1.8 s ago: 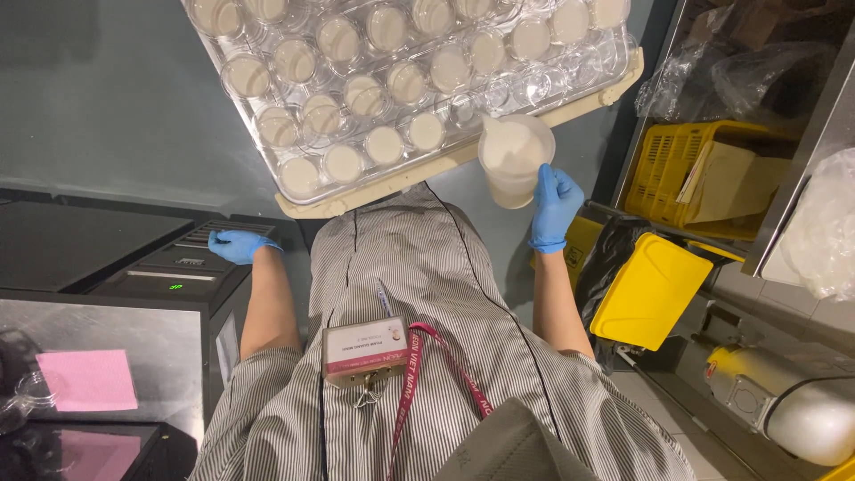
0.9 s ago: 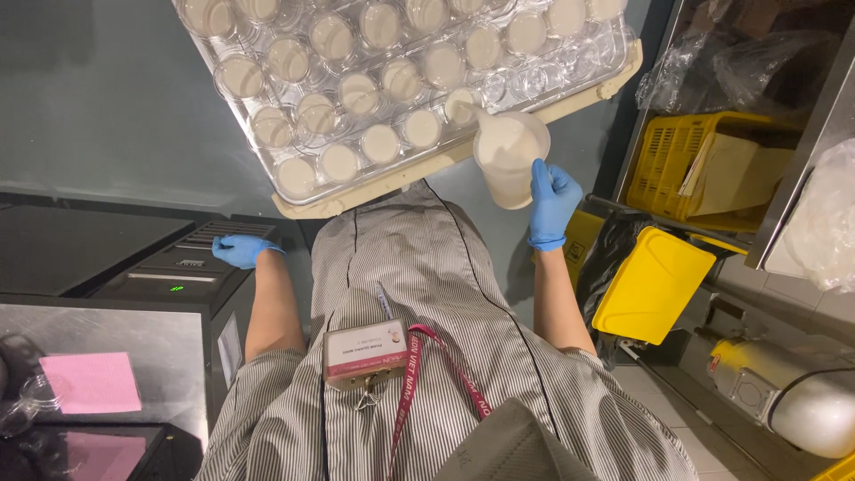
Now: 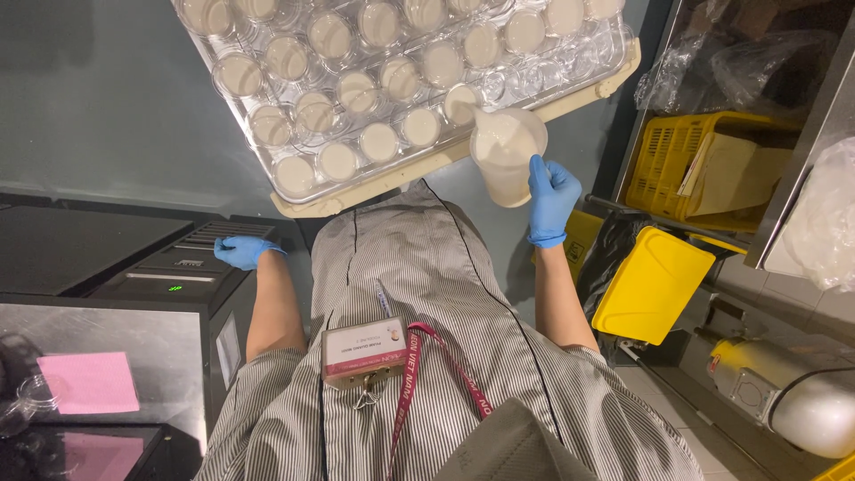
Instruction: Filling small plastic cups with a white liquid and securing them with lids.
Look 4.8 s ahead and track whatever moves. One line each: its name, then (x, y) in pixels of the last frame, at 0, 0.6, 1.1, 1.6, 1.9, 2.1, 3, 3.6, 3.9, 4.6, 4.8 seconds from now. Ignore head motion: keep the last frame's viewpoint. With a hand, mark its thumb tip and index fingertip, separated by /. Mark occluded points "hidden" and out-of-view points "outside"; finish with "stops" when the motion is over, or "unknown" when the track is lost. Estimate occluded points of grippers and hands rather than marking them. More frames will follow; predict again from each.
translucent plastic measuring jug: (508, 154) (527, 140) (549, 141) (556, 143) (554, 142) (551, 141) (541, 133) (539, 131) (537, 131) (532, 135) (532, 137)
left hand: (220, 242)/(217, 239) (200, 243)/(201, 234) (372, 32)/(372, 24) outside outside outside (417, 6)/outside (424, 40)/(422, 32) (425, 42)/(423, 34) (469, 26)/(453, 15) (472, 28)/(458, 15)
right hand: (536, 161)/(538, 187) (567, 164)/(559, 185) (589, 171)/(580, 196) (594, 177)/(581, 193) (593, 174)/(583, 197) (590, 171)/(581, 195) (577, 156)/(567, 180) (574, 151)/(565, 177) (571, 149)/(562, 173) (557, 142)/(557, 170) (556, 141)/(556, 169)

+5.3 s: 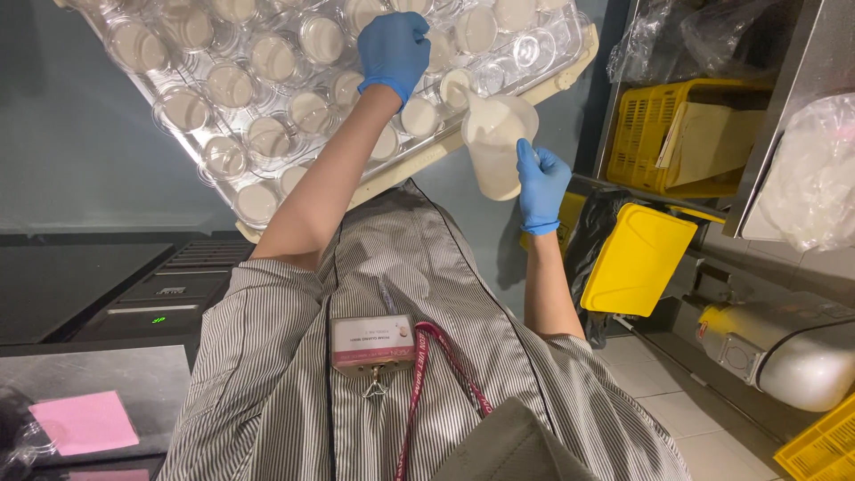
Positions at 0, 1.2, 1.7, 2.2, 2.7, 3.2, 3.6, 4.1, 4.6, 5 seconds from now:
translucent plastic measuring jug: (498, 143) (505, 137) (515, 139) (521, 136) (533, 137) (543, 133) (547, 133) (541, 130) stops
left hand: (421, 39)/(423, 28) outside unknown
right hand: (523, 145)/(525, 171) (535, 157)/(530, 178) (547, 166)/(540, 185) (553, 163)/(544, 182) (566, 163)/(555, 183) (573, 152)/(565, 176) (576, 152)/(568, 177) (571, 144)/(566, 173) (568, 142)/(563, 171) (565, 142)/(558, 166)

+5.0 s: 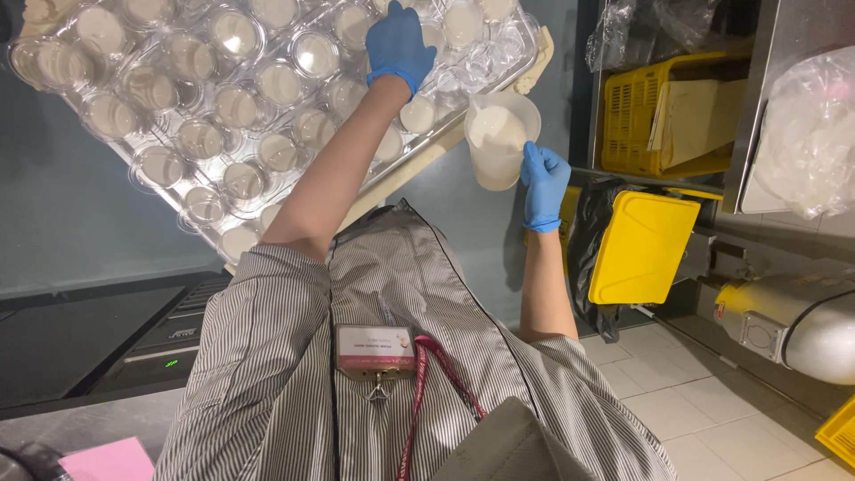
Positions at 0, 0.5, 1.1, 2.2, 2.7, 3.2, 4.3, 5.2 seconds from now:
translucent plastic measuring jug: (501, 136) (496, 135) (492, 133) (490, 138) (491, 138) (493, 132) (536, 119) (533, 108)
left hand: (430, 49)/(411, 30) (430, 48)/(409, 20) (438, 69)/(456, 64) (435, 79)/(463, 63) (446, 110)/(468, 45) (445, 89)/(465, 27) (481, 84)/(505, 31) (479, 85)/(502, 21)
right hand: (529, 145)/(527, 170) (521, 137)/(523, 164) (515, 133)/(517, 156) (511, 133)/(512, 154) (510, 131)/(512, 154) (520, 136)/(519, 159) (564, 128)/(562, 155) (551, 98)/(553, 122)

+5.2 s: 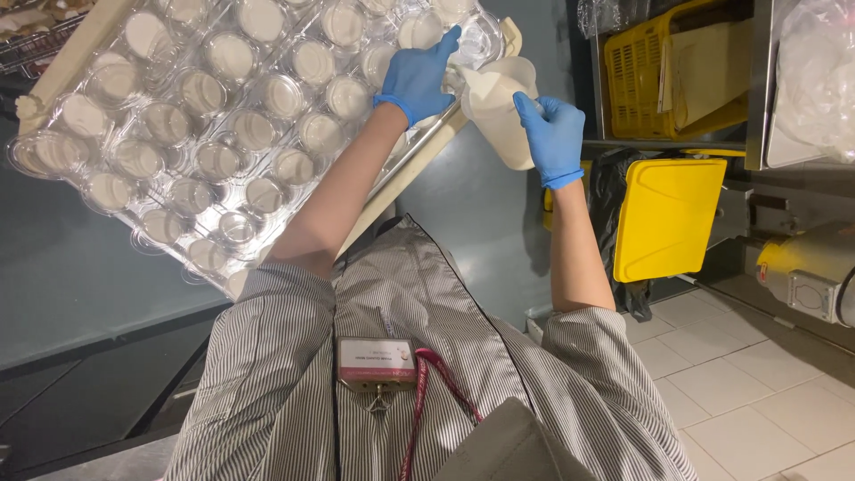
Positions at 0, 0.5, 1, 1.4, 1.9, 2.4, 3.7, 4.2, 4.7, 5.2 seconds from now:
translucent plastic measuring jug: (501, 110) (501, 106) (498, 106) (497, 108) (521, 117) (545, 107) (567, 129) (553, 85) (567, 89) (652, 114)
left hand: (448, 92)/(457, 25) (448, 91)/(457, 24) (435, 22)/outside (440, 21)/(421, 3) (432, 21)/(428, 8) (414, 35)/(412, 18) outside outside outside outside
right hand: (517, 97)/(526, 120) (514, 95)/(525, 118) (512, 95)/(522, 119) (520, 105)/(525, 130) (558, 124)/(552, 151) (583, 119)/(577, 149) (598, 151)/(587, 175) (585, 96)/(583, 129) (598, 114)/(588, 140) (694, 152)/(667, 162)

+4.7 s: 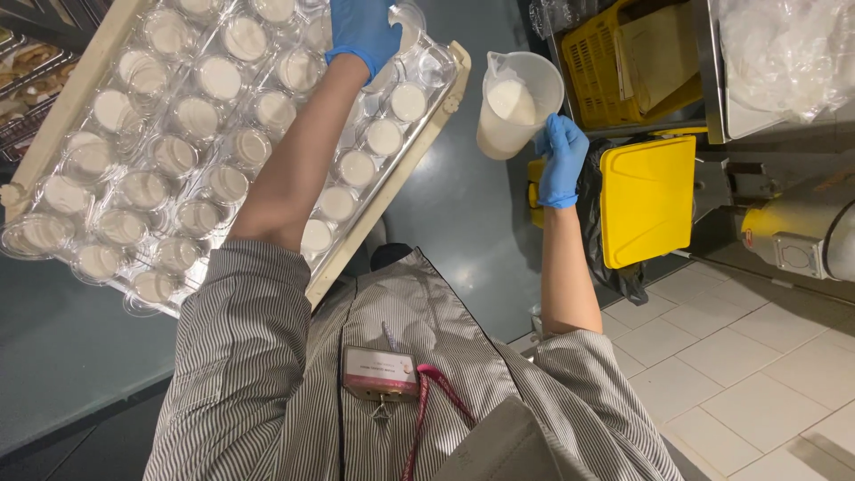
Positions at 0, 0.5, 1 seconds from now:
translucent plastic measuring jug: (517, 102) (600, 113) outside
left hand: (399, 27)/(390, 8) (392, 26)/outside (363, 44)/(346, 17)
right hand: (550, 120)/(546, 145) (646, 142)/(624, 155) outside

